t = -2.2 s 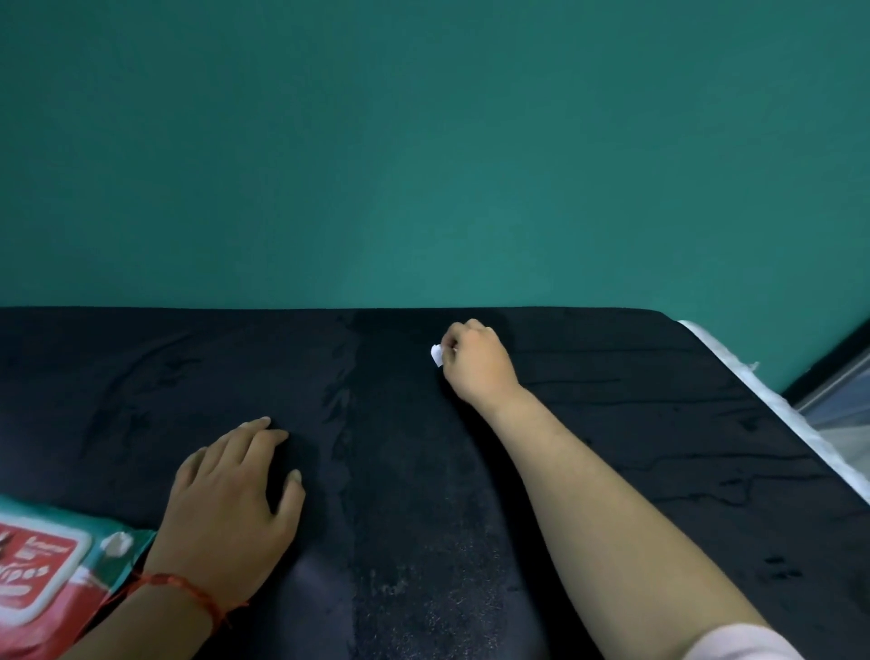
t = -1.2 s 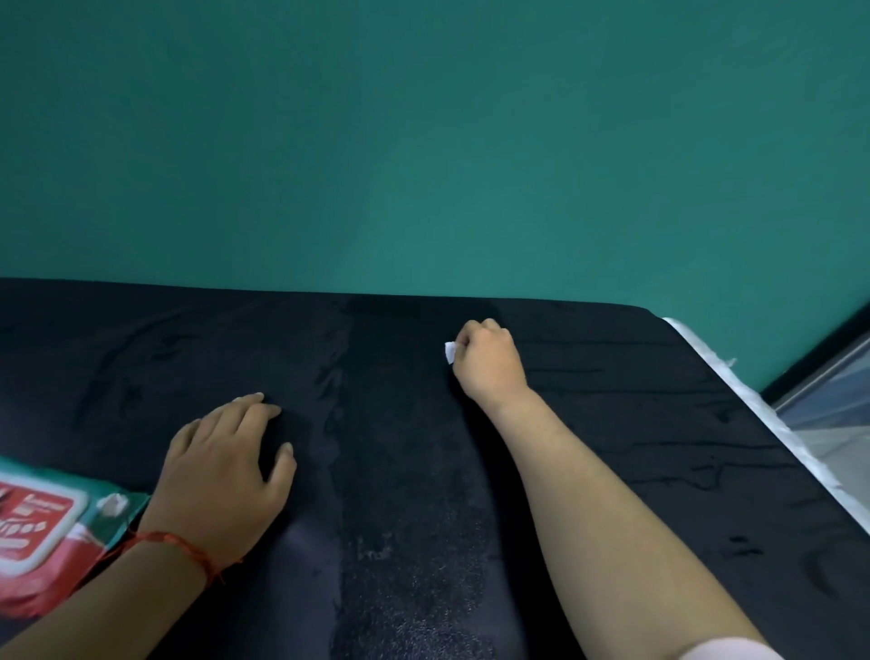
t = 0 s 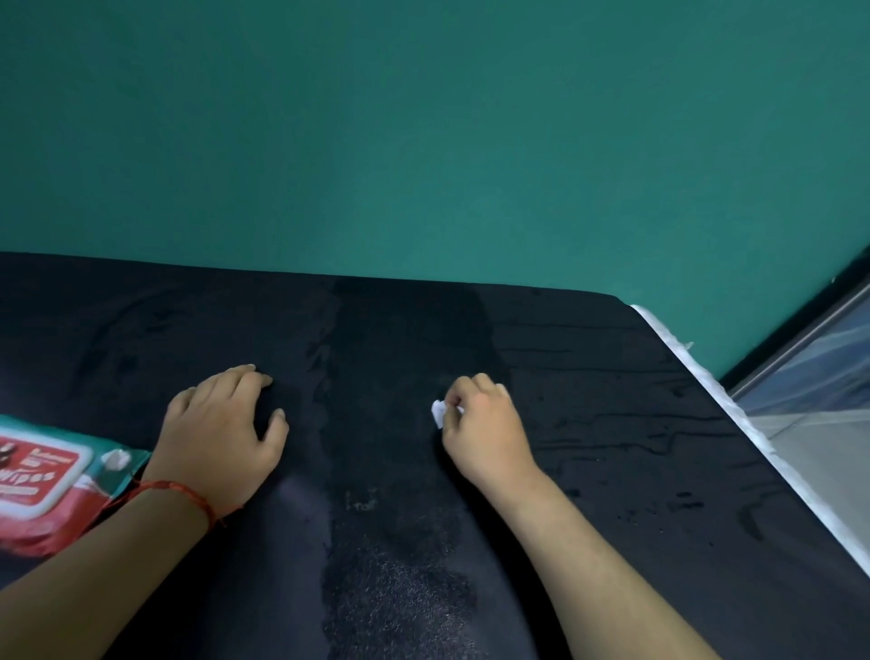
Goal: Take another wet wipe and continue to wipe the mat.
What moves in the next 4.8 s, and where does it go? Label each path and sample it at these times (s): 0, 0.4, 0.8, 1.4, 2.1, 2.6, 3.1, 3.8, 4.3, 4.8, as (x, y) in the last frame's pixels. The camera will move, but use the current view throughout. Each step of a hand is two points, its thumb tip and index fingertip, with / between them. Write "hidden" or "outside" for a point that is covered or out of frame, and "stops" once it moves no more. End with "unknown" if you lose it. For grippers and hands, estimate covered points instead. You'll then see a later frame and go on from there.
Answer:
crumpled white wet wipe: (440, 412) (470, 380) (456, 453) (500, 441) (506, 470) (447, 558) (543, 547) (504, 564) outside (530, 599)
right hand: (443, 405)/(454, 414) (480, 374)/(481, 383) (466, 442)/(468, 457) (513, 434)/(516, 449) (520, 464)/(520, 477) (467, 549)/(457, 558) (560, 544)/(563, 560) (522, 556)/(516, 566) outside (554, 594)/(546, 604)

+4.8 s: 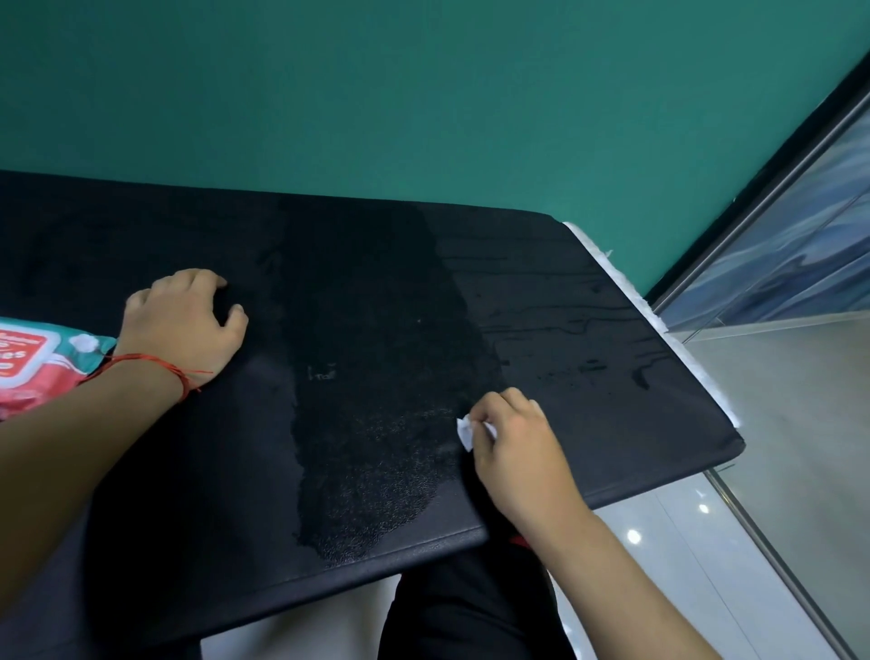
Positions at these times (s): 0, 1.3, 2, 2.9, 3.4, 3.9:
crumpled white wet wipe: (466, 431) (364, 558) (496, 506) (249, 565) (275, 526) (333, 458)
pink and teal wipes pack: (9, 361) (9, 361) (9, 361) (9, 361) outside (23, 295)
black leather mat: (294, 352) (294, 352) (295, 358) (114, 383) stops
left hand: (238, 306)/(219, 288) (239, 306)/(216, 289) (263, 312)/(240, 271) (41, 337)/(42, 291) outside (131, 294)/(134, 278)
right hand: (485, 426)/(478, 432) (373, 541)/(380, 560) (512, 492)/(509, 505) (267, 536)/(264, 544) (292, 495)/(287, 510) (350, 431)/(342, 448)

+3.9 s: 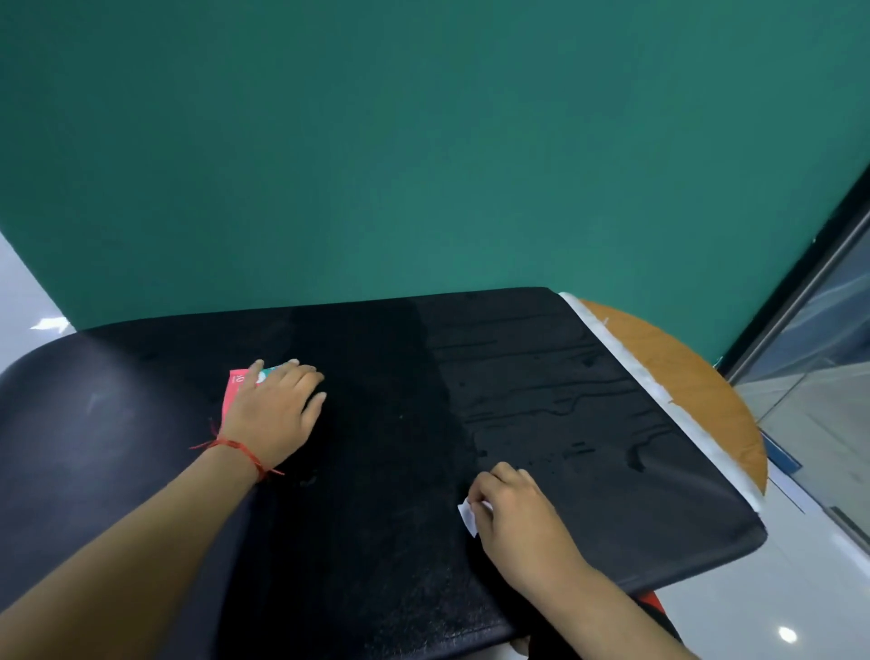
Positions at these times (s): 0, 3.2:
crumpled white wet wipe: (469, 517) (439, 316)
right hand: (480, 493)/(475, 508) (441, 311)/(445, 313)

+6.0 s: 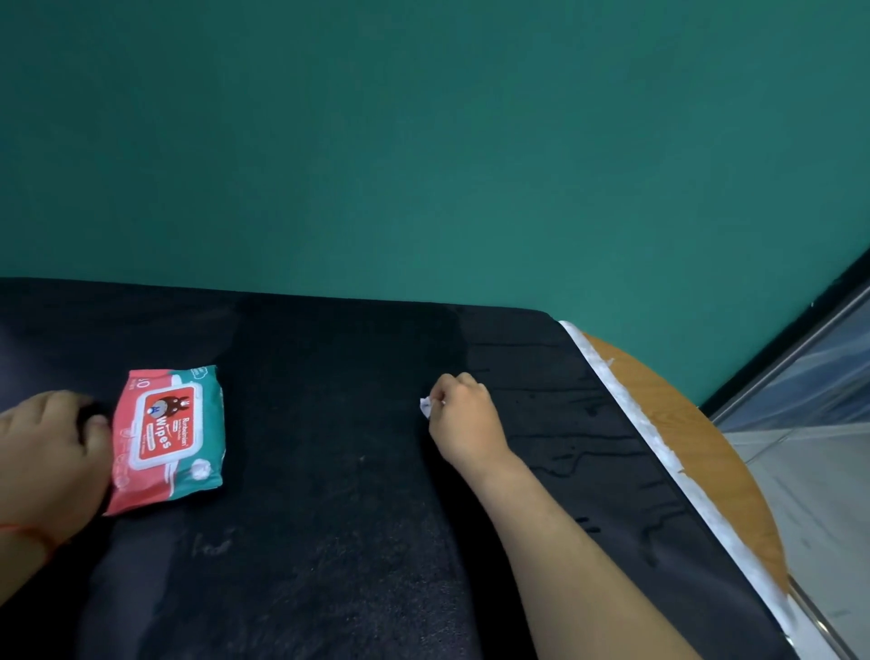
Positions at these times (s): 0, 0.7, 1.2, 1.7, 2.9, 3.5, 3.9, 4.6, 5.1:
crumpled white wet wipe: (427, 406) (413, 477) (418, 438) (448, 515) (450, 554) outside (508, 611) (515, 652) outside
left hand: (83, 425)/(64, 430) (77, 384)/(86, 392) (325, 472)/(323, 436) (326, 472)/(324, 439) stops
right hand: (438, 401)/(438, 410) (425, 466)/(425, 471) (422, 427)/(429, 429) (461, 506)/(461, 517) (456, 541)/(461, 546) outside (529, 605)/(528, 618) (539, 646)/(531, 653) outside

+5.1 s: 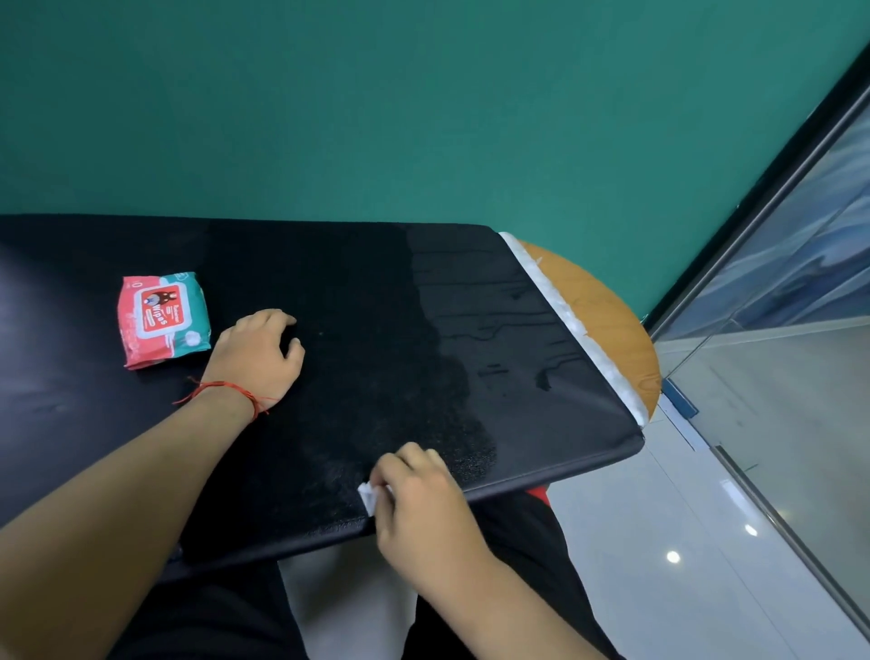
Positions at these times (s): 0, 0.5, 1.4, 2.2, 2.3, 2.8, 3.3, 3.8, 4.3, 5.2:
crumpled white wet wipe: (368, 497) (431, 493) (442, 502) (461, 436) (472, 450) (414, 412) (401, 424) (453, 382) (392, 363) (415, 334)
black leather mat: (197, 370) (197, 370) (144, 374) stops
left hand: (295, 341)/(289, 322) (280, 342)/(278, 324) (234, 341)/(240, 325) (280, 341)/(249, 329) (281, 341)/(251, 332) stops
right hand: (380, 484)/(379, 492) (443, 485)/(442, 494) (456, 493)/(449, 500) (479, 433)/(473, 438) (489, 444)/(485, 451) (424, 409)/(419, 414) (411, 420)/(408, 425) (464, 382)/(462, 385) (399, 358)/(398, 364) (428, 334)/(422, 338)

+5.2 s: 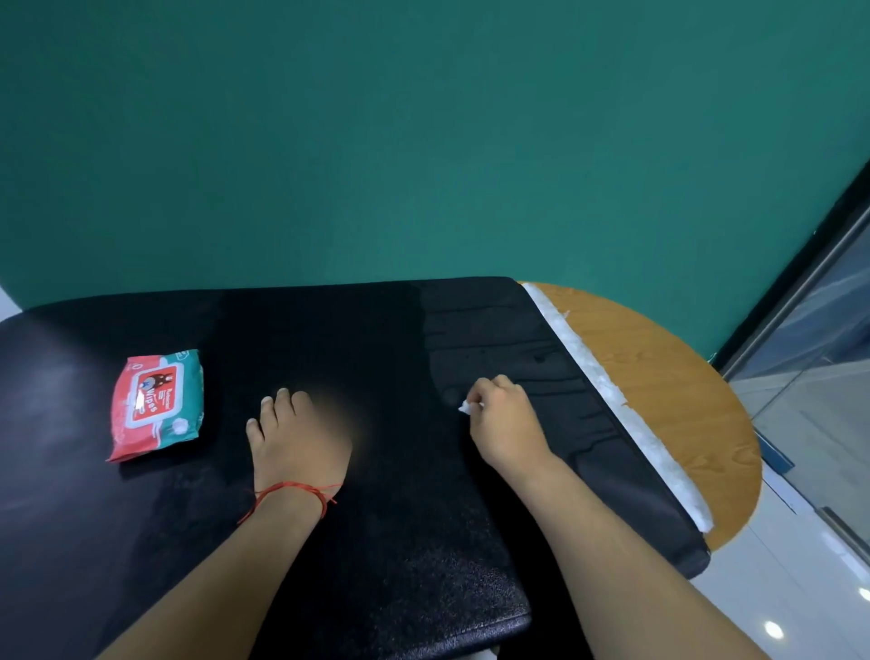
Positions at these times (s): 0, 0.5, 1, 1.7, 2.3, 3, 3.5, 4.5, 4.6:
crumpled white wet wipe: (466, 407) (432, 425) (491, 394) (468, 365) (426, 368) (467, 364) (433, 344) (460, 328) (471, 336)
left hand: (326, 422)/(300, 409) (326, 423)/(300, 410) (326, 421)/(300, 408) (325, 422)/(301, 409) (326, 425)/(301, 410) (326, 423)/(302, 409) (334, 426)/(325, 406) (392, 326)/(404, 335) (392, 328)/(404, 337)
right hand: (480, 407)/(474, 411) (444, 422)/(437, 426) (506, 396)/(500, 400) (481, 366)/(475, 369) (440, 366)/(432, 372) (480, 365)/(475, 369) (444, 339)/(439, 346) (468, 326)/(466, 329) (472, 332)/(479, 334)

